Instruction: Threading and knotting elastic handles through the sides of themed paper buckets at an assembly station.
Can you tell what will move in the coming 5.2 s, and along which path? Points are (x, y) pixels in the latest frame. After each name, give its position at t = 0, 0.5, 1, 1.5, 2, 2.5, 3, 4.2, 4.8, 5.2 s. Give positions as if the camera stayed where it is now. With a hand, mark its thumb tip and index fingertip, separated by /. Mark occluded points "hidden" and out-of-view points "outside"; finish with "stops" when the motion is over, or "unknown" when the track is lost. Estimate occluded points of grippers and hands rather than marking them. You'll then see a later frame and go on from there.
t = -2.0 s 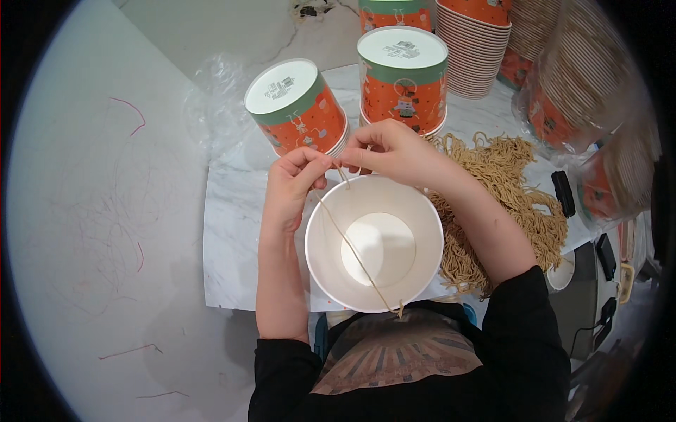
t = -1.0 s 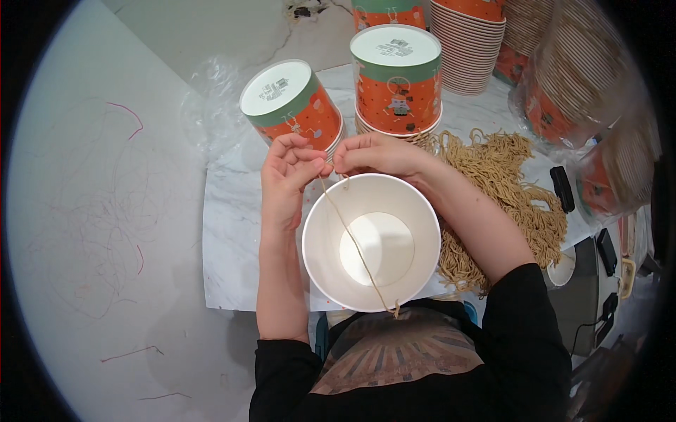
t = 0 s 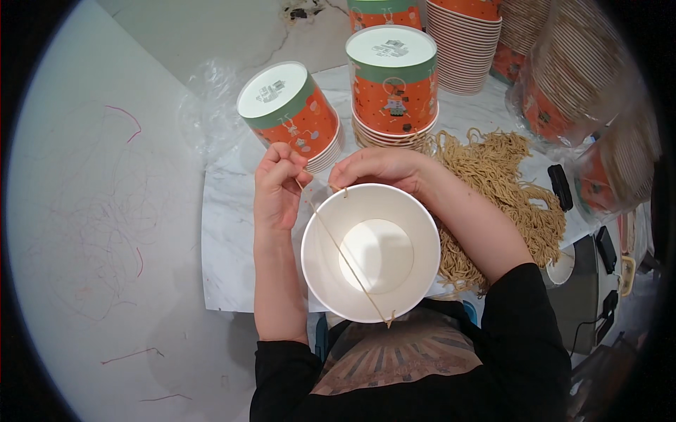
orange Halloween paper bucket: (371, 252) (365, 259) (363, 257) (354, 254) (360, 227) (312, 144) (356, 14) (394, 76) stops
orange Halloween paper bucket: (288, 111) (288, 111) (288, 111) (288, 111) (288, 111) (288, 111) (288, 111) (278, 111) (243, 120) (362, 187)
tan elastic handle cord: (332, 238) (325, 245) (323, 243) (317, 241) (307, 207) hidden hidden hidden hidden hidden
left hand: (297, 166)/(287, 153) (297, 168)/(288, 158) (292, 168)/(281, 155) (289, 169)/(281, 158) (308, 162)/(313, 149) (270, 160)/(287, 132) (258, 99)/(293, 79) (277, 108)/(253, 106) (180, 202)/(204, 160) (322, 234)/(378, 229)
right hand: (337, 182)/(334, 190) (334, 188)/(332, 192) (336, 192)/(332, 196) (375, 193)/(350, 187) (395, 176)/(380, 162) (390, 96)/(373, 75) (390, 88)/outside (412, 92)/(451, 18) (426, 152)/(411, 74) (372, 219)/(369, 209)

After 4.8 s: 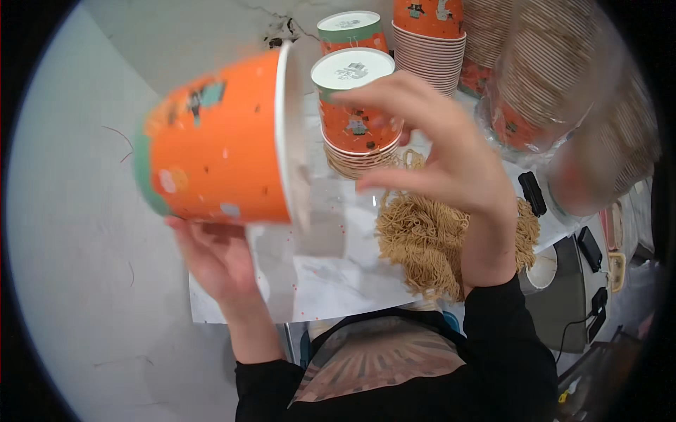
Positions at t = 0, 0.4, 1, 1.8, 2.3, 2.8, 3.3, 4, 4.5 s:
orange Halloween paper bucket: (222, 148) (329, 206) (309, 208) stops
tan elastic handle cord: hidden hidden hidden (380, 287) (315, 343) (315, 316) (346, 289) (341, 301) (345, 282)
left hand: (168, 218)/(190, 182) (297, 250)/(350, 244) (307, 260)/(353, 251) (378, 301)/(372, 278) (319, 342)/(310, 337) (256, 350)/(250, 348) (286, 312)/(291, 317) (311, 312)/(308, 314) (303, 263)/(315, 246)
right hand: (371, 171)/(353, 104) (336, 234)/(335, 225) (393, 215)/(392, 212) (389, 287)/(387, 280) (326, 353)/(319, 345) (265, 357)/(259, 349) (306, 323)/(295, 314) (324, 318)/(317, 311) (350, 289)/(346, 279)

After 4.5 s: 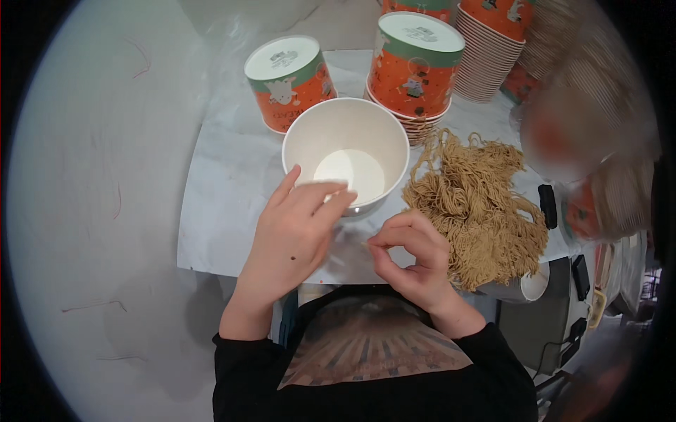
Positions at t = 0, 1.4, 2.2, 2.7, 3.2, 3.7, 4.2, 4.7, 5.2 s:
orange Halloween paper bucket: (345, 156) (349, 191) (358, 194) (356, 193) (343, 183) (344, 182) (345, 182) (342, 182) (345, 217)
tan elastic handle cord: (371, 244) (351, 266) (348, 267) (354, 263) (357, 255) (367, 230) (366, 233) (360, 232) (345, 260)
left hand: (330, 214)/(350, 197) (351, 249)/(340, 227) (352, 247)/(341, 217) (334, 237)/(344, 217) (332, 224)/(338, 205) (337, 224)/(341, 201) (348, 235)/(350, 218) (347, 231)/(350, 213) (326, 258)/(330, 252)
right hand: (374, 252)/(375, 240) (365, 276)/(365, 267) (363, 275)/(361, 260) (370, 276)/(368, 262) (369, 274)/(370, 262) (378, 238)/(384, 227) (376, 237)/(380, 228) (374, 241)/(378, 229) (360, 275)/(359, 243)

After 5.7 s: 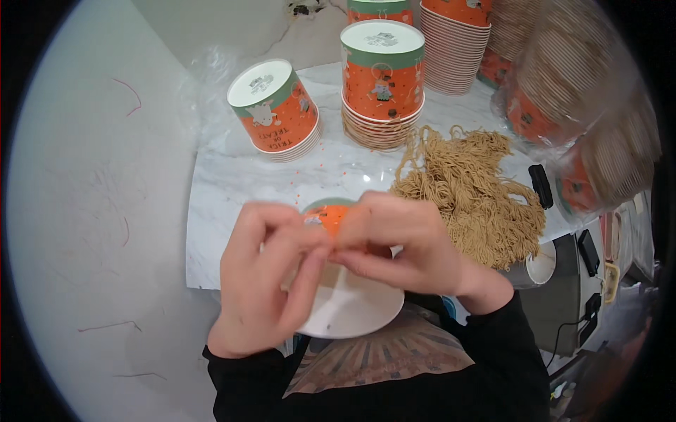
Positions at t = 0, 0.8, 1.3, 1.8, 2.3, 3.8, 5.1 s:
orange Halloween paper bucket: (340, 272) (309, 258) (309, 258) (321, 263) (325, 256) (347, 240) (342, 245)
tan elastic handle cord: (337, 271) (305, 188) (309, 180) (307, 162) (303, 167) (313, 174) (307, 187)
left hand: (313, 247)/(316, 234) (289, 185)/(312, 180) (284, 182)/(289, 194) (292, 189)/(304, 194) (297, 186)/(312, 189) (319, 176)/(304, 159) (303, 179)/(305, 185)
right hand: (343, 256)/(336, 244) (300, 178)/(302, 174) (334, 181)/(331, 170) (315, 172)/(298, 164) (323, 172)/(317, 166) (317, 158)/(319, 154) (316, 183)/(319, 173)

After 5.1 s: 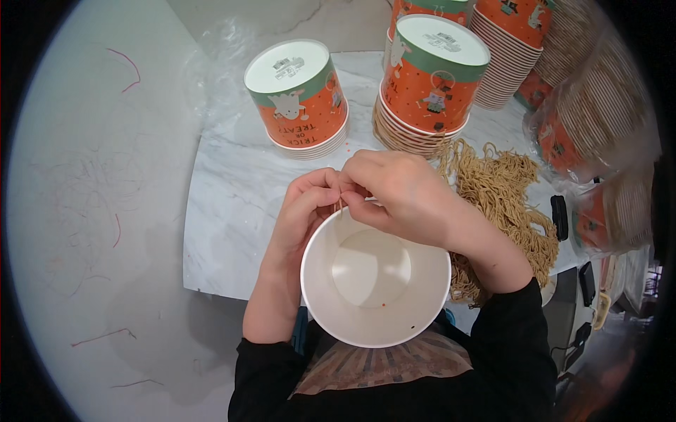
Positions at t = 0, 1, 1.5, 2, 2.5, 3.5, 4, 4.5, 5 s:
tan elastic handle cord: (340, 203) (349, 202) (357, 195) (356, 195) (355, 198) (349, 188) (344, 187) (347, 184) (344, 181)
left hand: (335, 191)/(337, 198) (346, 199)/(351, 197) (347, 191)/(356, 194) (342, 184)/(357, 181) (349, 195)/(355, 187) (339, 175)/(342, 173) (339, 176)/(341, 169) (340, 179)/(336, 171) (338, 175)/(323, 175)
right hand: (353, 200)/(358, 190) (362, 204)/(358, 192) (368, 197)/(371, 189) (366, 195)/(371, 187) (363, 196)/(368, 189) (360, 199)/(364, 188) (360, 208)/(359, 198) (349, 198)/(361, 197) (355, 197)/(359, 192)

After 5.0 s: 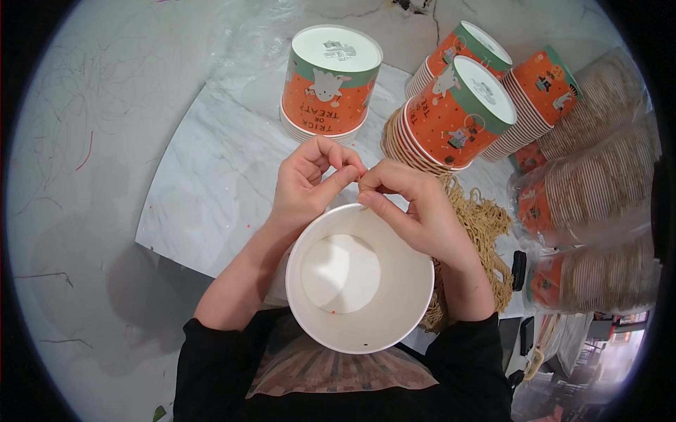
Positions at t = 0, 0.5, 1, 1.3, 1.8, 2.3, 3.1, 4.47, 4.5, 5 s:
tan elastic handle cord: (359, 179) (359, 183) (356, 184) (352, 180) (348, 188) (352, 181) (346, 185) (433, 222) (435, 224) (445, 230)
left hand: (353, 172)/(339, 166) (352, 169)/(336, 158) (349, 167)/(332, 140) (341, 164)/(323, 141) (335, 160)/(320, 144) (334, 159)/(321, 142) (320, 151)/(306, 130) (406, 229)/(407, 218) (404, 230)/(405, 220) (385, 301)/(385, 282)
right hand: (367, 198)/(370, 195) (365, 168)/(358, 177) (358, 174)/(358, 181) (357, 180)/(358, 184) (355, 180)/(353, 193) (355, 174)/(353, 187) (382, 146)/(358, 155) (435, 241)/(441, 230) (437, 243)/(442, 226) (469, 231)/(475, 221)

